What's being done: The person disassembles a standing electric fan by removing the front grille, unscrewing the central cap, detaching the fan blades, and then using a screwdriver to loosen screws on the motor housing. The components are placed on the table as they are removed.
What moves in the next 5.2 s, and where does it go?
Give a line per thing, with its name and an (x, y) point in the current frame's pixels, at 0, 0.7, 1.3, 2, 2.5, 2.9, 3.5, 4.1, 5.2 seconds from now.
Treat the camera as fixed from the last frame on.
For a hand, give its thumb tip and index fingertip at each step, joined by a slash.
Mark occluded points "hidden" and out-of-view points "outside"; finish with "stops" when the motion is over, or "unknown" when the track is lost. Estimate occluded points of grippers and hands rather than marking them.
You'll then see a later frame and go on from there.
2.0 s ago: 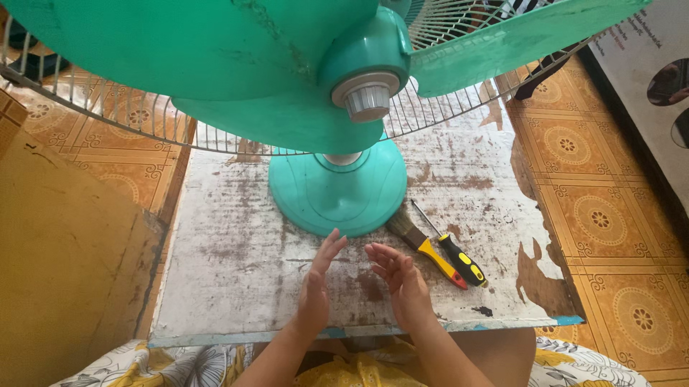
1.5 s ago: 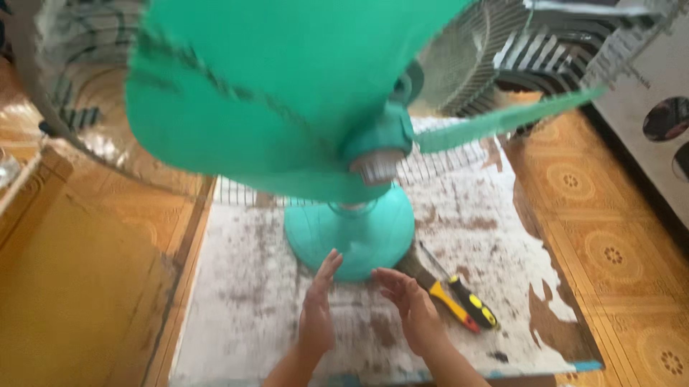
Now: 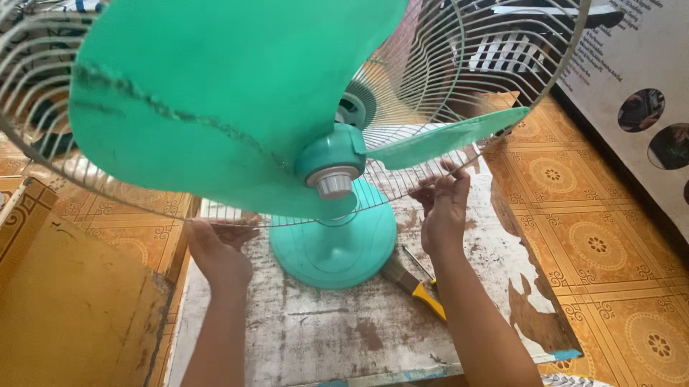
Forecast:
fan body with wire rear grille and white pole: (353, 108) (370, 113) (366, 106) (291, 120) (303, 189) (303, 172) (315, 166) (335, 172) (341, 184)
green three-blade fan propeller: (326, 151) (339, 155) (332, 147) (336, 95) (344, 167) (340, 162) (349, 173) (366, 187) (374, 198)
white ribbed blade cap: (333, 183) (347, 186) (342, 179) (359, 82) (360, 160) (353, 155) (364, 168) (385, 185) (381, 207)
round green fan base: (334, 239) (329, 232) (325, 227) (308, 179) (297, 150) stops
left hand: (197, 221)/(218, 220) (338, 237)/(304, 207) (343, 246)/(303, 209) (333, 251)/(331, 243) (323, 252)/(320, 231) (278, 322)/(282, 286) (288, 329)/(294, 315) (311, 308)/(303, 266) (308, 269)/(312, 262)
right hand: (445, 177)/(444, 165) (332, 179)/(330, 169) (322, 151)/(319, 138) (340, 225)/(331, 211) (364, 301)/(350, 287) (358, 304)/(337, 275) (326, 310)/(315, 283) (293, 307)/(303, 289) (385, 322)/(385, 312)

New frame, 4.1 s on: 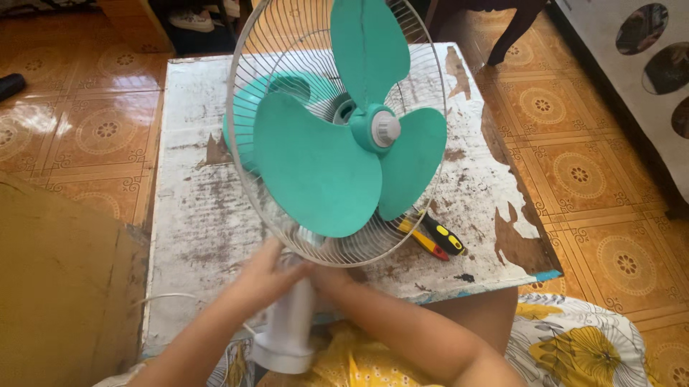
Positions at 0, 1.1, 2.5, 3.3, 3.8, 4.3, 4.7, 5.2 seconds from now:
fan body with wire rear grille and white pole: (328, 116) (331, 135) (328, 137) (326, 134) (335, 130) (336, 134) (336, 138) (338, 140)
green three-blade fan propeller: (369, 129) (364, 157) (354, 168) (349, 164) (351, 163) (349, 168) (351, 171) (351, 175)
white ribbed blade cap: (385, 129) (375, 158) (361, 174) (354, 170) (354, 169) (352, 171) (352, 174) (352, 179)
left hand: (309, 263)/(298, 222) (302, 224)/(306, 217) (268, 194)/(271, 189) (212, 199)/(220, 186) (228, 197)/(204, 183) (343, 207)/(335, 191) (339, 202)/(345, 199) (340, 207)/(345, 200)
right hand: (290, 263)/(298, 244) (385, 272)/(385, 263) (427, 195)/(437, 174) (430, 189)/(434, 176) (412, 202)/(421, 188) (337, 181)/(354, 155) (340, 178)/(354, 162) (342, 186)/(352, 168)

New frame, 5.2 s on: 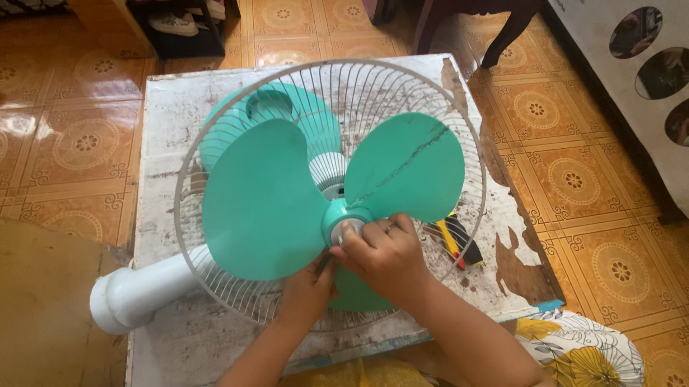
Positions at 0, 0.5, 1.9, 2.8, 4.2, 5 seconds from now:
right hand: (337, 250)/(348, 232) (359, 248)/(348, 243) (336, 250)/(369, 238) (371, 278)/(390, 277) (350, 272)/(368, 248) (351, 255)/(350, 234)

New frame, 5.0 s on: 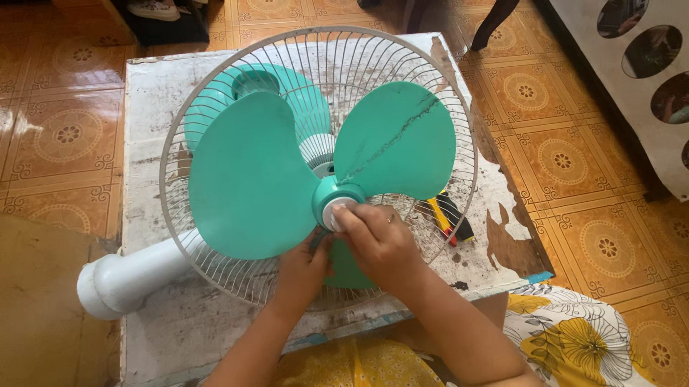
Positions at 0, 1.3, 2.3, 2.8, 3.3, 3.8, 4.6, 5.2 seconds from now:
white ribbed blade cap: (340, 214) (341, 219) (344, 219) (345, 221) (343, 218) (343, 217) (438, 233) (473, 246)
left hand: (329, 238)/(331, 226) (331, 238)/(334, 229) (330, 237)/(331, 227) (328, 240)/(331, 229) (330, 239)/(333, 228) (330, 237)/(333, 226) (324, 235)/(325, 223) (370, 293)/(371, 283)
right hand: (341, 231)/(339, 209) (346, 256)/(365, 209) (339, 230)/(345, 208) (336, 233)/(348, 208) (359, 258)/(374, 230) (352, 241)/(345, 217) (429, 245)/(450, 222) (468, 252)/(474, 236)

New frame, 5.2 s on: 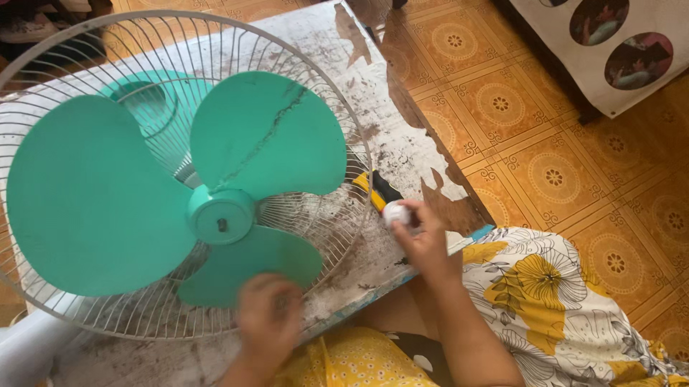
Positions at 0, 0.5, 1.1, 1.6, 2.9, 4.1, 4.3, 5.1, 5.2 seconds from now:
fan body with wire rear grille and white pole: (188, 174) (188, 174) (188, 174) hidden (189, 169) (195, 167) (195, 164) (222, 153) (222, 153)
green three-blade fan propeller: (221, 214) (221, 214) (221, 209) (213, 202) (224, 203) (230, 204) stops
white ribbed blade cap: (396, 214) (364, 220) (358, 222) stops
left hand: (294, 291)/(289, 281) (335, 299)/(334, 284) (201, 262)/(196, 248) unknown
right hand: (392, 221)/(396, 204) (368, 225)/(371, 206) (237, 240)/(227, 194) (205, 233)/(168, 198) (212, 241)/(188, 204) (218, 238)/(182, 195) (212, 237)/(179, 189) (268, 222)/(256, 196) (284, 211)/(278, 198)

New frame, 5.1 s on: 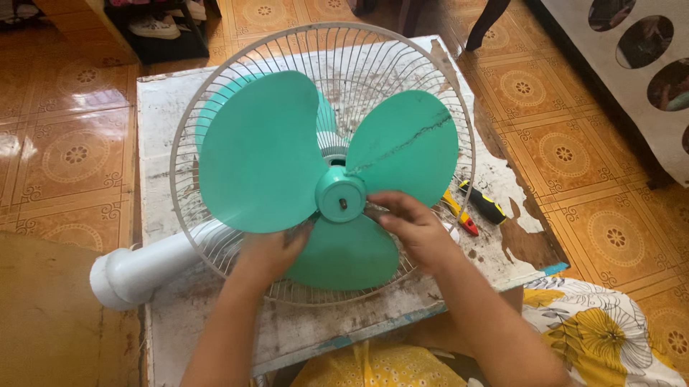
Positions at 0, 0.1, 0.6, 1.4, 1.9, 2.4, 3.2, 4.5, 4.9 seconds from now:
left hand: (311, 227)/(304, 206) (315, 232)/(300, 208) (320, 224)/(306, 197) (339, 222)/(311, 182) (344, 205)/(318, 198) (349, 200)/(320, 204) (204, 229)/(163, 221) (224, 223)/(207, 207) (220, 233)/(182, 213)
right hand: (380, 218)/(370, 195) (392, 212)/(384, 200) (379, 216)/(356, 194) (377, 206)/(351, 201) (354, 211)/(337, 204) (355, 202)/(337, 203) (353, 217)/(307, 211) (323, 220)/(326, 175) (327, 225)/(328, 188)

